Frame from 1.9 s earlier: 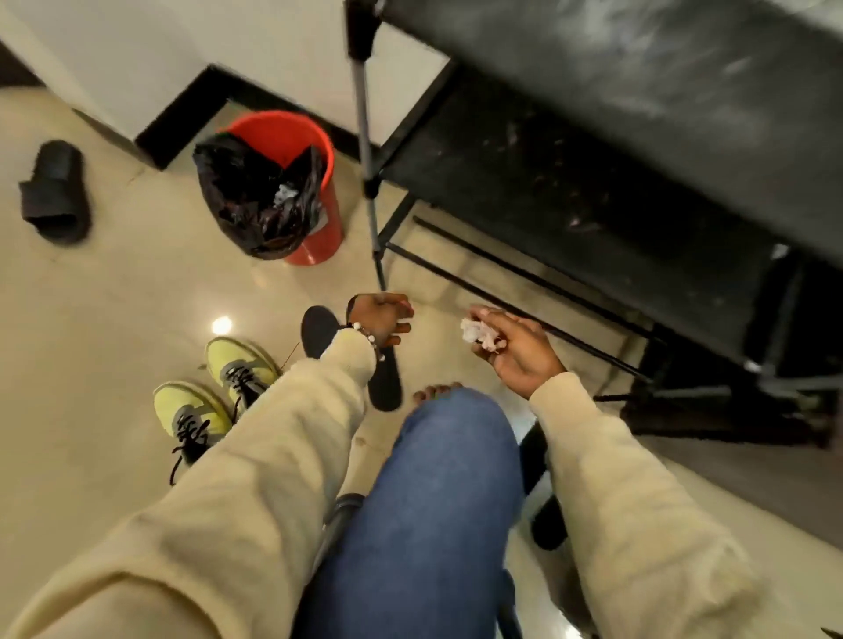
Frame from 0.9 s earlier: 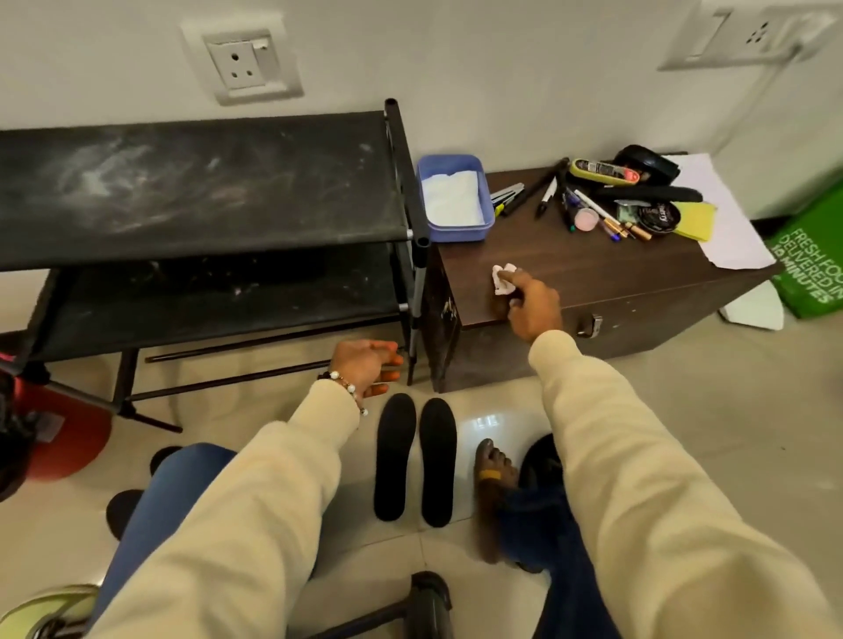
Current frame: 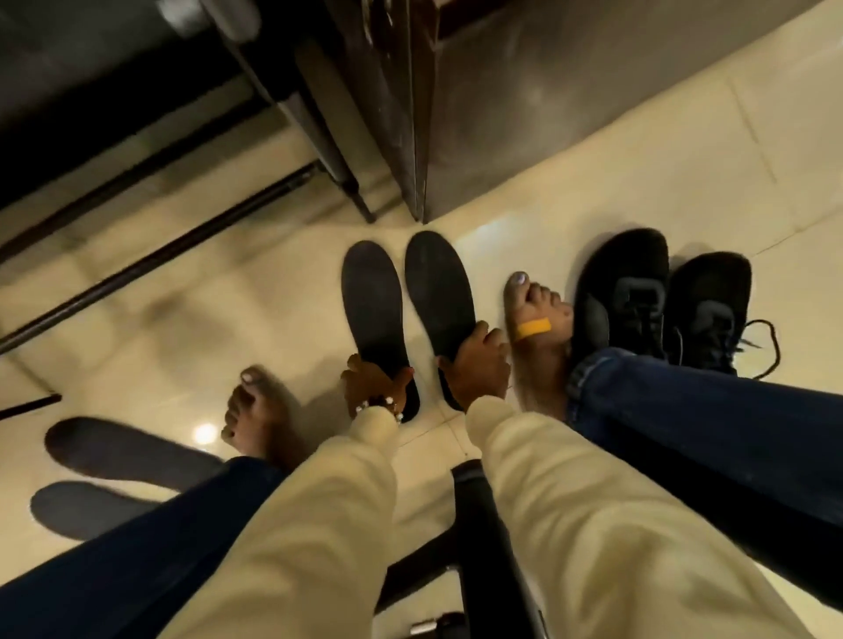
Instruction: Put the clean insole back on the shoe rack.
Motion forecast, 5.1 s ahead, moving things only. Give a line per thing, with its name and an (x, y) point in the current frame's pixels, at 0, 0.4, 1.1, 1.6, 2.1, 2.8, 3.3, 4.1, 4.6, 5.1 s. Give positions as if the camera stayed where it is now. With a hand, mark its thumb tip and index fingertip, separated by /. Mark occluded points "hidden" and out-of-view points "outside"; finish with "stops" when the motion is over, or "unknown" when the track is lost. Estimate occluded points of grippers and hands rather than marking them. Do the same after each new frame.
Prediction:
black insole: (377, 324) (382, 327) (178, 438) hidden outside outside outside stops
black insole: (441, 314) (439, 318) (377, 403) outside outside outside outside stops
dark grey insole: (87, 509) (87, 509) (87, 509) (87, 509) (87, 509) (87, 509) (87, 509) (87, 509) (113, 516) (72, 551)
dark grey insole: (129, 452) (129, 452) (129, 452) (129, 452) (129, 452) (129, 452) (129, 452) (129, 452) (130, 456) (67, 502)
left hand: (408, 367)/(359, 365) (401, 370)/(377, 374) (134, 596)/(168, 520) unknown
right hand: (439, 353)/(481, 329) (448, 358)/(466, 356) (447, 524)/(451, 418) unknown

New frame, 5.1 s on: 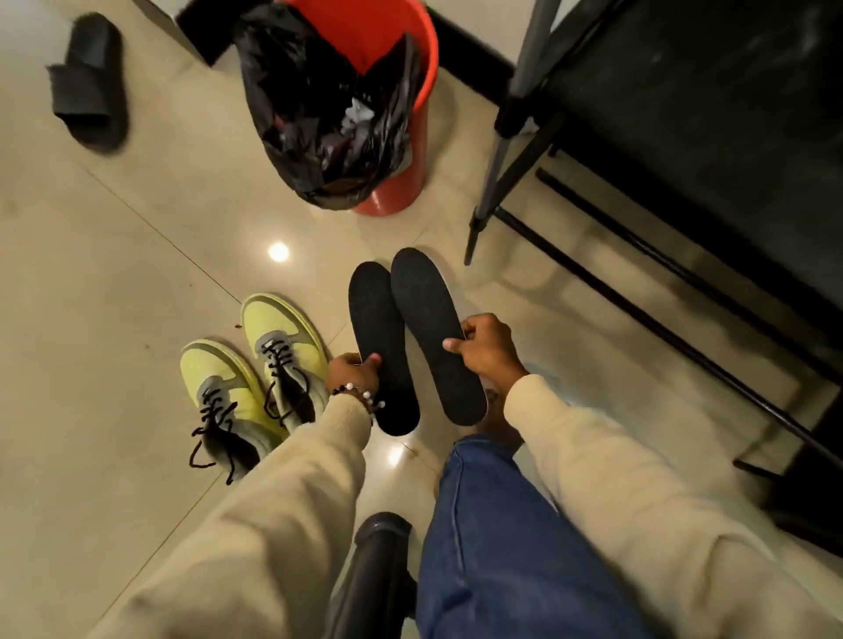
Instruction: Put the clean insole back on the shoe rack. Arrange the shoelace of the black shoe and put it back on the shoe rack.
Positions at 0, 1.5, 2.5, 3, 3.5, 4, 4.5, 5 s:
crumpled white wet wipe: outside outside outside outside outside hidden (338, 118) (332, 85)
dark grey insole: (382, 343) (775, 171) (772, 147) stops
dark grey insole: (437, 335) outside outside stops
left hand: (377, 351)/(367, 360) (808, 79)/(772, 71) outside outside outside unknown
right hand: (443, 340)/(459, 344) outside outside outside outside unknown

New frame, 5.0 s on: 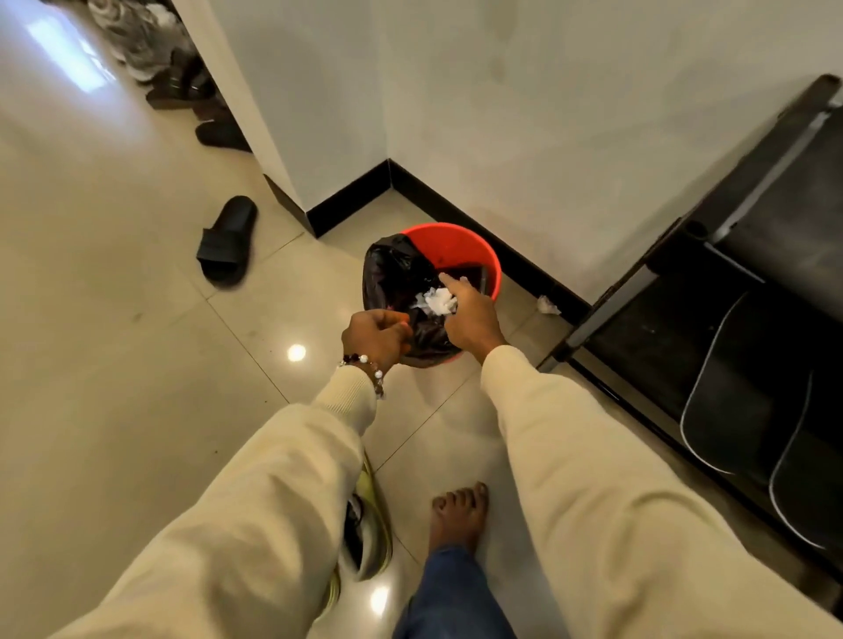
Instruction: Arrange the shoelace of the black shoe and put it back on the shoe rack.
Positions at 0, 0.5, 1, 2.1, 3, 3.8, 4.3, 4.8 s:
left hand: (401, 327)/(408, 322) (503, 373)/(515, 368) outside outside outside unknown
right hand: (455, 318)/(446, 277) (579, 380)/(562, 368) outside outside outside unknown

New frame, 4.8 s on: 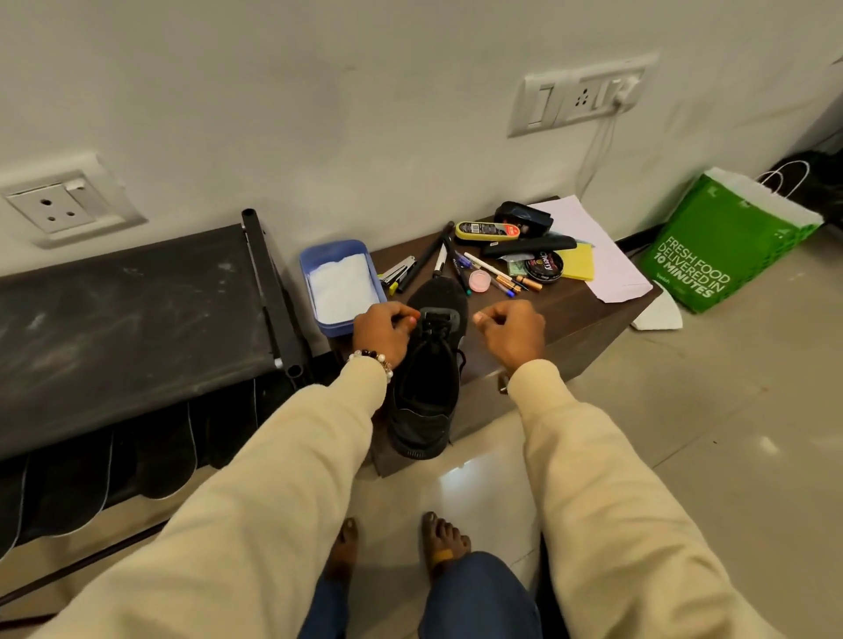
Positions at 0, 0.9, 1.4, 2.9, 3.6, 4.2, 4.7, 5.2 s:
left hand: (409, 317)/(414, 312) (408, 317)/(415, 319) (427, 326)/(427, 321) (417, 330)/(424, 328) (415, 335)/(416, 332) (416, 328)/(423, 329) (413, 334)/(421, 330) (406, 324)/(410, 328)
right hand: (478, 315)/(475, 320) (460, 330)/(452, 331) (452, 339)/(444, 329) (453, 342)/(447, 335) (456, 349)/(456, 341) (456, 340)/(448, 343) (450, 348)/(447, 340) (461, 335)/(455, 333)

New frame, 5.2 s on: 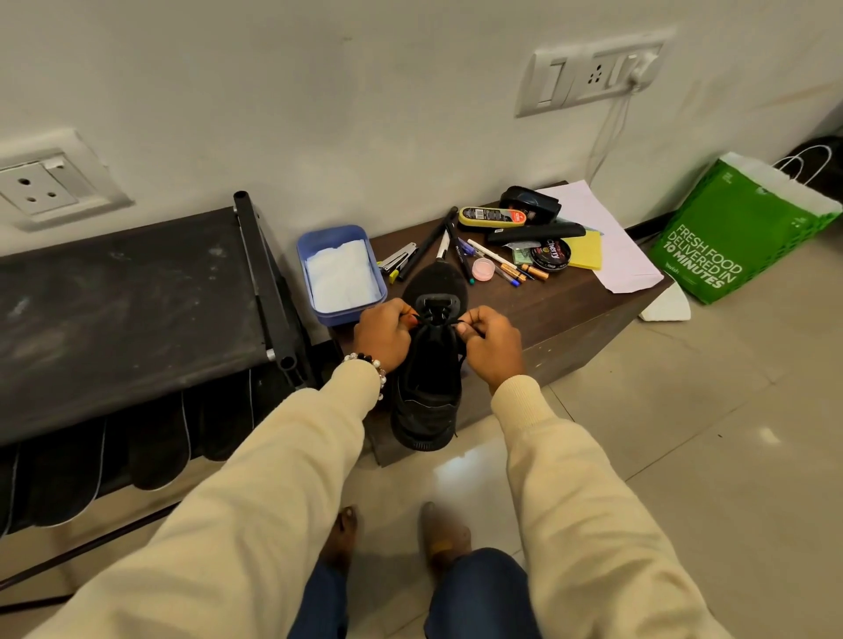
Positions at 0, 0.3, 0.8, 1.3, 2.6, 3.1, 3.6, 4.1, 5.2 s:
black lace-up shoe: (429, 358) (430, 357) (429, 357) (431, 357) (432, 387) (438, 400) (436, 403) (435, 396) (429, 384)
left hand: (405, 314)/(410, 318) (404, 313)/(410, 309) (408, 328)/(408, 329) (417, 328)/(414, 328) (410, 184)/(450, 170) outside outside (512, 34)/(519, 24) (411, 39)/(420, 28)
right hand: (463, 326)/(457, 324) (460, 329)/(463, 320) (461, 329)/(457, 339) (451, 333)/(453, 339) (529, 170)/(491, 164) outside outside outside (457, 136)/(434, 157)

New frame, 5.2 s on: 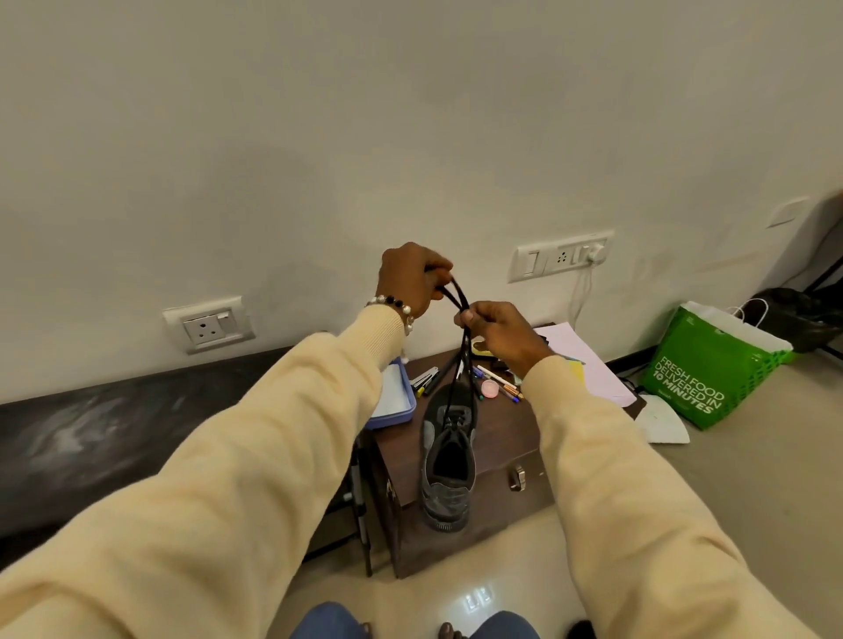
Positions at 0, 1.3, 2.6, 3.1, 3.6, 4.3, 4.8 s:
left hand: (442, 273)/(446, 266) (460, 356)/(465, 346) (451, 395)/(460, 397) (455, 420)/(446, 420) (434, 446)/(437, 426) (453, 454)/(451, 441) (446, 445)/(441, 426)
right hand: (465, 313)/(453, 323) (457, 377)/(447, 376) (470, 382)/(464, 378) (469, 421)/(468, 411) (458, 442)/(461, 450) stops

